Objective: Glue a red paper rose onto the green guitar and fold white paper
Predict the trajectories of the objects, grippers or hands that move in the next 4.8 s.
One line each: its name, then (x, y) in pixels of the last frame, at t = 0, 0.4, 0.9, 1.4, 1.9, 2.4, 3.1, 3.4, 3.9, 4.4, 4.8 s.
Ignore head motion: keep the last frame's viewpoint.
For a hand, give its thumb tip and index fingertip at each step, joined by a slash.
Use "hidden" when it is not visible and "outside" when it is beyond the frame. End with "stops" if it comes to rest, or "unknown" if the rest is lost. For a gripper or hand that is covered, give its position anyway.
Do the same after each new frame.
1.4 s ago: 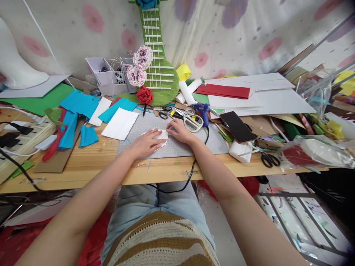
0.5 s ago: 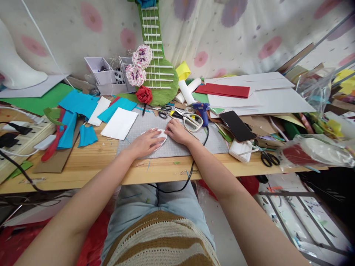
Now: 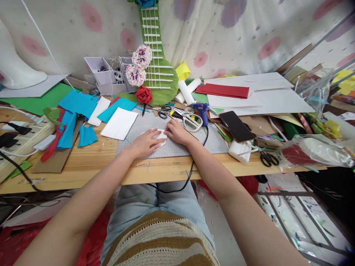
left hand: (160, 144)/(166, 140) (160, 145)/(165, 142) (161, 144)/(165, 141) (160, 145)/(165, 141) (160, 146)/(165, 142) (161, 146)/(165, 143) (161, 146)/(167, 142) (161, 146)/(166, 143) (161, 146)/(166, 142) (160, 146)/(166, 142) (146, 123)/(147, 114)
right hand: (164, 133)/(165, 132) (163, 137)/(163, 123) (167, 127)/(165, 120) (162, 134)/(160, 122) (162, 137)/(159, 124) (162, 139)/(161, 122) (169, 126)/(164, 122) (163, 132)/(158, 131) (163, 133)/(158, 130) (169, 136)/(165, 133) (161, 133)/(160, 129)

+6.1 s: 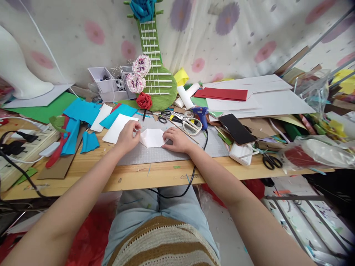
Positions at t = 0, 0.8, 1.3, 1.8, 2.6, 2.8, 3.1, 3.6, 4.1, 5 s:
left hand: (139, 132)/(140, 129) (150, 145)/(146, 144) (149, 146)/(146, 144) (148, 140)/(147, 142) (148, 138)/(148, 138) (148, 138)/(148, 137) (148, 138)/(148, 137) (146, 139)/(149, 140) (145, 139)/(148, 140) (142, 141)/(148, 141)
right hand: (163, 146)/(164, 142) (160, 145)/(164, 142) (162, 143)/(163, 142) (161, 142)/(163, 142) (161, 140)/(164, 141) (161, 140)/(164, 141) (161, 140)/(161, 138) (162, 140)/(157, 135) (163, 143)/(152, 144) (169, 143)/(162, 144)

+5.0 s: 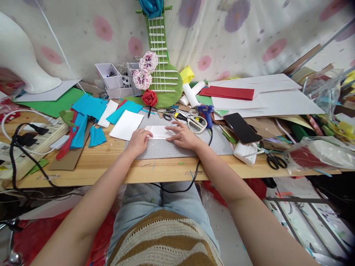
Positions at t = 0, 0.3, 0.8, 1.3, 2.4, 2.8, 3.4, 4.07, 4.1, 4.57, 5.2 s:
left hand: (147, 137)/(152, 138) (146, 138)/(152, 138) (146, 132)/(147, 125) (143, 133)/(147, 132) (152, 134)/(150, 137) (152, 136)/(149, 138) (151, 137)/(153, 137) (151, 137)/(152, 136) (151, 137)/(152, 136) (149, 138)/(151, 134) (146, 124)/(145, 120)
right hand: (174, 139)/(167, 141) (177, 139)/(171, 142) (174, 137)/(171, 137) (169, 136)/(169, 134) (166, 136)/(169, 137) (165, 136)/(169, 138) (168, 136)/(164, 135) (169, 139)/(157, 140) (169, 138)/(158, 140) (178, 137)/(169, 140) (180, 132)/(173, 137)

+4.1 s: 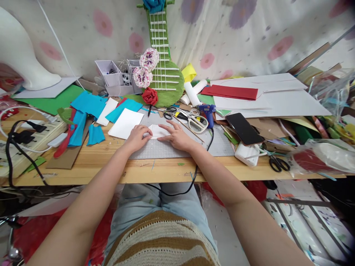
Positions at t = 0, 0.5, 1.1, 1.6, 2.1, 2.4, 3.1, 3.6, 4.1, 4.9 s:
left hand: (150, 137)/(151, 136) (149, 137)/(150, 134) (145, 123)/(145, 119) (168, 133)/(172, 129) (162, 118)/(161, 113) (151, 121)/(149, 119) (147, 132)/(148, 131) (153, 138)/(154, 137) (153, 134)/(154, 130) (154, 135)/(153, 126)
right hand: (169, 138)/(158, 140) (178, 137)/(169, 139) (180, 131)/(173, 136) (184, 128)/(179, 132) (184, 128)/(178, 131) (179, 131)/(174, 133) (158, 142)/(162, 139) (167, 138)/(168, 139) (168, 136)/(167, 132) (168, 136)/(168, 135)

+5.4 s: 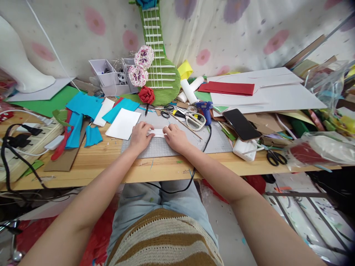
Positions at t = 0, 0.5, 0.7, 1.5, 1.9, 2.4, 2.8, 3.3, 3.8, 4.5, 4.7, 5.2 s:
left hand: (153, 134)/(153, 130) (161, 135)/(156, 135) (160, 136)/(156, 135) (159, 134)/(156, 135) (159, 134)/(155, 135) (162, 137)/(155, 135) (162, 136)/(155, 135) (150, 134)/(154, 135) (146, 135)/(153, 135) (149, 128)/(151, 122) (150, 127)/(153, 129) (152, 130)/(153, 131)
right hand: (166, 135)/(164, 134) (167, 136)/(166, 123) (167, 136)/(167, 121) (165, 136)/(167, 138) (165, 135)/(168, 137) (165, 136)/(169, 129) (164, 135)/(166, 120) (165, 137)/(169, 116) (167, 138)/(169, 117) (170, 129)/(167, 125) (169, 131)/(166, 129) (165, 133)/(166, 132)

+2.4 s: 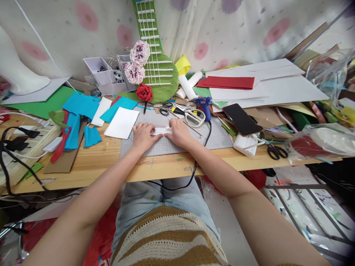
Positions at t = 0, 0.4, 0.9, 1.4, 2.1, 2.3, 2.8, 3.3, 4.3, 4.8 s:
left hand: (162, 135)/(154, 133) (162, 134)/(155, 133) (149, 132)/(153, 133) (145, 133)/(152, 134) (148, 127)/(150, 120) (149, 125)/(152, 127) (151, 129)/(152, 129) (151, 132)/(153, 130) (153, 128)/(154, 129) (153, 124)/(153, 121)
right hand: (165, 134)/(168, 127) (163, 133)/(165, 118) (165, 134)/(168, 114) (167, 136)/(168, 114) (169, 127)/(166, 122) (168, 129)/(165, 127) (164, 131)/(165, 130) (167, 132)/(163, 131) (164, 130)/(165, 131) (165, 126)/(164, 122)

